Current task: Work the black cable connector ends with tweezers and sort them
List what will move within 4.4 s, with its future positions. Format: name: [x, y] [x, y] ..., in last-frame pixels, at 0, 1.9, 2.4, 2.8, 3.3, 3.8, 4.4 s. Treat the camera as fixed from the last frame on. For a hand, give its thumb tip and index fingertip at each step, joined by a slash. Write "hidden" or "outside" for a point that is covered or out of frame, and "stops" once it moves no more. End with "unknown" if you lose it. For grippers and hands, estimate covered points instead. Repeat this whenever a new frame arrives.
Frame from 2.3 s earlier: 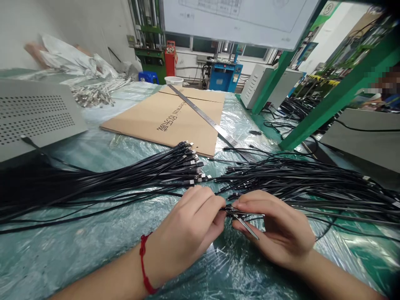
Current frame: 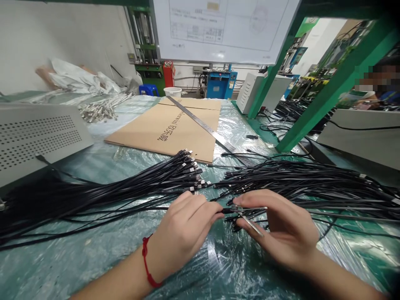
metal clipper-style tweezers: [249, 218] hidden outside [250, 188] [246, 238] [238, 237] [244, 219]
black USB cable: [227, 211] outside hidden hidden hidden hidden hidden
black USB cable: hidden hidden [196, 188] [217, 200] [226, 221] [225, 222] [225, 217]
left hand: [217, 214]/[223, 212] [187, 192]/[189, 190] [188, 190]/[189, 190] [215, 204]/[215, 201] [225, 223]/[226, 225] [219, 222]/[224, 228] [222, 218]/[223, 223]
right hand: [241, 217]/[241, 204] outside outside/[351, 137] [243, 197]/[244, 184] [242, 237]/[236, 229] [234, 233]/[228, 225] [235, 220]/[234, 209]

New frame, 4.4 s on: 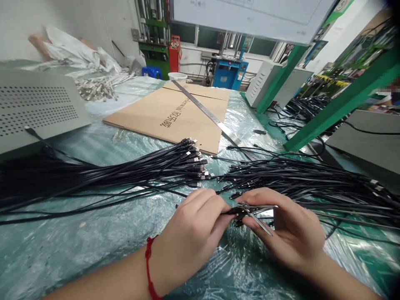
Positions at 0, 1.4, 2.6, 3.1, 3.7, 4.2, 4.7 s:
metal clipper-style tweezers: [256, 216] [249, 218] outside outside [251, 181] [250, 201] [250, 220]
black USB cable: [233, 212] [230, 209] outside hidden hidden hidden hidden
black USB cable: hidden hidden hidden [197, 182] [227, 192] [229, 202] [231, 210]
left hand: [229, 212]/[231, 217] [219, 207]/[229, 214] [191, 183]/[189, 182] [187, 181]/[191, 187] [216, 192]/[224, 191] [228, 205]/[229, 205] [224, 208]/[232, 210]
right hand: [244, 216]/[246, 204] [241, 218]/[240, 213] outside [389, 138]/[391, 133] [244, 186]/[243, 177] [239, 204]/[241, 193] [239, 221]/[244, 210]

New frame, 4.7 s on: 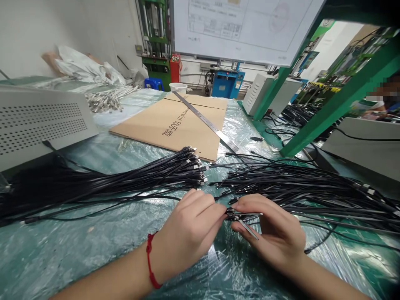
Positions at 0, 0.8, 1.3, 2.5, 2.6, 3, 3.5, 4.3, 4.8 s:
metal clipper-style tweezers: [244, 223] [251, 214] [255, 213] [243, 193] [253, 205] [246, 226] [243, 221] [247, 200] [331, 179]
black USB cable: [227, 213] [232, 213] [235, 216] [230, 209] [232, 208] [228, 212] [225, 212] [229, 205] hidden
left hand: [221, 212]/[228, 214] [224, 217]/[229, 218] [228, 220]/[231, 217] [220, 212]/[228, 207] [221, 213]/[226, 208] [223, 213]/[228, 210] [222, 212]/[226, 212] [223, 211]/[228, 204] [191, 191]/[191, 190]
right hand: [235, 225]/[238, 213] [239, 217]/[243, 208] [240, 219]/[247, 205] [236, 200]/[235, 196] [240, 206]/[245, 196] [235, 225]/[235, 212] [234, 220]/[231, 213] [236, 203]/[237, 194] unknown

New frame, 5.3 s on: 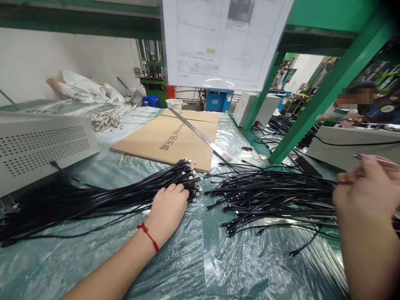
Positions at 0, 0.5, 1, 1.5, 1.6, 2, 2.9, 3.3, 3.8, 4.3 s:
metal clipper-style tweezers: [369, 158] [236, 189] [236, 206] [230, 224] [230, 224] [229, 222] [236, 211] [228, 199] [234, 208] [229, 229]
black USB cable: [191, 196] [219, 208] [218, 214] [216, 214] [216, 214] [215, 215] [221, 217] [222, 214] [219, 214] [216, 216]
left hand: [183, 199]/[186, 201] [211, 209]/[214, 211] [215, 216]/[216, 218] [212, 216]/[217, 217] [211, 216]/[216, 217] [211, 216]/[217, 218] [217, 222]/[220, 214] [213, 220]/[220, 214] [209, 218]/[219, 213] [209, 218]/[218, 214]
right hand: [362, 147]/[364, 163] [230, 195]/[231, 190] [229, 211]/[229, 201] [228, 225]/[222, 214] [227, 225]/[221, 213] [225, 223]/[219, 215] [228, 215]/[228, 203] [226, 207]/[222, 200] [227, 213]/[227, 203] [228, 224]/[222, 216]

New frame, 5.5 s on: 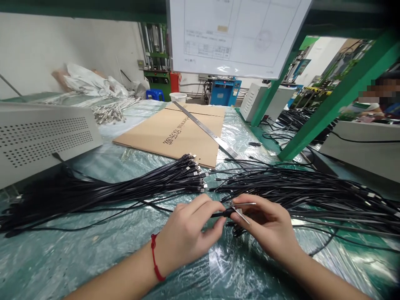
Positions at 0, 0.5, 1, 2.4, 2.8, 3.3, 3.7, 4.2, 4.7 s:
metal clipper-style tweezers: [241, 212] [304, 161] hidden [239, 230] [239, 228] [239, 198] [241, 229] [238, 229] [242, 204]
black USB cable: [226, 212] [305, 157] hidden hidden hidden hidden hidden hidden hidden
black USB cable: hidden hidden [193, 187] [224, 214] [224, 216] [229, 207] [227, 213] [224, 215] [228, 215]
left hand: [220, 218]/[226, 212] [197, 189]/[199, 185] [186, 189]/[189, 190] [219, 214]/[224, 217] [219, 215]/[225, 217] [220, 216]/[227, 210] [218, 217]/[224, 215] [218, 217]/[225, 216] [222, 219]/[227, 214]
right hand: [233, 215]/[233, 203] [309, 157]/[310, 164] unknown

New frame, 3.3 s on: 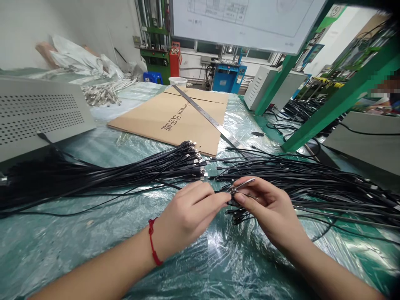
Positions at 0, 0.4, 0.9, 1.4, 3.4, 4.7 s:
metal clipper-style tweezers: [243, 186] [245, 217] [242, 217] [245, 192] hidden [246, 219]
black USB cable: [232, 195] [229, 201] [226, 203] [230, 203] hidden hidden
black USB cable: hidden hidden hidden hidden [176, 158] [229, 205]
left hand: [222, 204]/[231, 198] [220, 205]/[226, 203] [220, 205]/[227, 204] [224, 207]/[230, 202] [172, 162]/[177, 165] [225, 208]/[225, 211]
right hand: [234, 194]/[235, 187] [241, 213]/[238, 204] [239, 213]/[231, 206] [237, 195]/[238, 188] unknown

